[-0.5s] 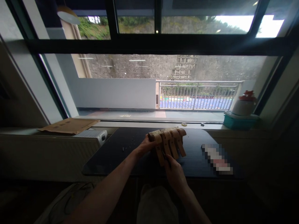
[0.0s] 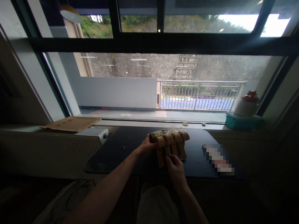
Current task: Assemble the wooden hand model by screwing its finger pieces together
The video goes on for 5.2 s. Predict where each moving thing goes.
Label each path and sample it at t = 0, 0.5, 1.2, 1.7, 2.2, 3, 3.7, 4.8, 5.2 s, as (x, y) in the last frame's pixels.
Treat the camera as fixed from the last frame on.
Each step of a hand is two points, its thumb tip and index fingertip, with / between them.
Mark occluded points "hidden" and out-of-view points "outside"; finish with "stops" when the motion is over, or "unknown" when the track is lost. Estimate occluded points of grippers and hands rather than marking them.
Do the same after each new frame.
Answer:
wooden hand model: (170, 143) (171, 143) (167, 137) stops
small black-handled screwdriver: (169, 157) (167, 157) (167, 148) (167, 148) stops
left hand: (163, 143)/(158, 135) (163, 143)/(156, 136) (160, 136)/(156, 133) (160, 136)/(158, 134) (160, 136)/(158, 134) (160, 136)/(158, 134) (160, 137)/(154, 134) stops
right hand: (166, 156)/(165, 156) (166, 157)/(163, 155) (170, 151)/(167, 148) (169, 150)/(166, 148) (168, 150)/(166, 148) (168, 150)/(166, 149) (167, 150)/(165, 149) (166, 149)/(165, 152) (166, 149)/(165, 152)

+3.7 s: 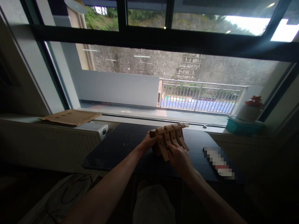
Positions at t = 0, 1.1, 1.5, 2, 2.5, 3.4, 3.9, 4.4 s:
small black-handled screwdriver: (168, 149) (167, 148) (166, 148) (168, 151) (171, 160) stops
left hand: (162, 137)/(156, 133) (163, 139)/(156, 133) (162, 139)/(157, 134) (167, 143)/(158, 136) (166, 146)/(158, 138) (166, 144)/(157, 136) stops
right hand: (169, 150)/(167, 149) (168, 149)/(167, 152) (168, 149)/(167, 153) (172, 156)/(170, 157) (172, 161)/(171, 159) (175, 160)/(170, 158) (173, 158)/(171, 156) (173, 158)/(170, 156)

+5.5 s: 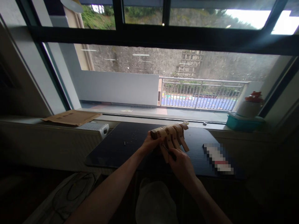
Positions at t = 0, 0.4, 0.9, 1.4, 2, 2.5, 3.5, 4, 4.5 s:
small black-handled screwdriver: (171, 154) (167, 151) (166, 150) (167, 152) (172, 155) (172, 158) (171, 157) stops
right hand: (170, 155)/(167, 152) (168, 153)/(167, 155) (167, 151)/(166, 153) (170, 156)/(166, 149) (172, 157)/(170, 153) (174, 162)/(171, 157) (172, 157)/(169, 151) (171, 155)/(169, 150) (171, 155)/(169, 151)

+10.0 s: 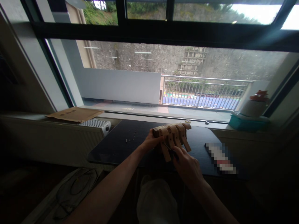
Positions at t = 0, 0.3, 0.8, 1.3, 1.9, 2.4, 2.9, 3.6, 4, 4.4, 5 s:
right hand: (176, 156)/(172, 148) (175, 153)/(172, 148) (171, 153)/(171, 148) (171, 151)/(170, 148) (171, 153)/(170, 151) (170, 154)/(171, 148) (171, 152)/(170, 148) stops

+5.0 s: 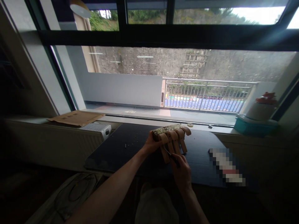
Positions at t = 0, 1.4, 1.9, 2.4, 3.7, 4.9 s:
small black-handled screwdriver: (173, 159) (170, 155) (173, 155) (171, 155) (169, 153) (173, 154)

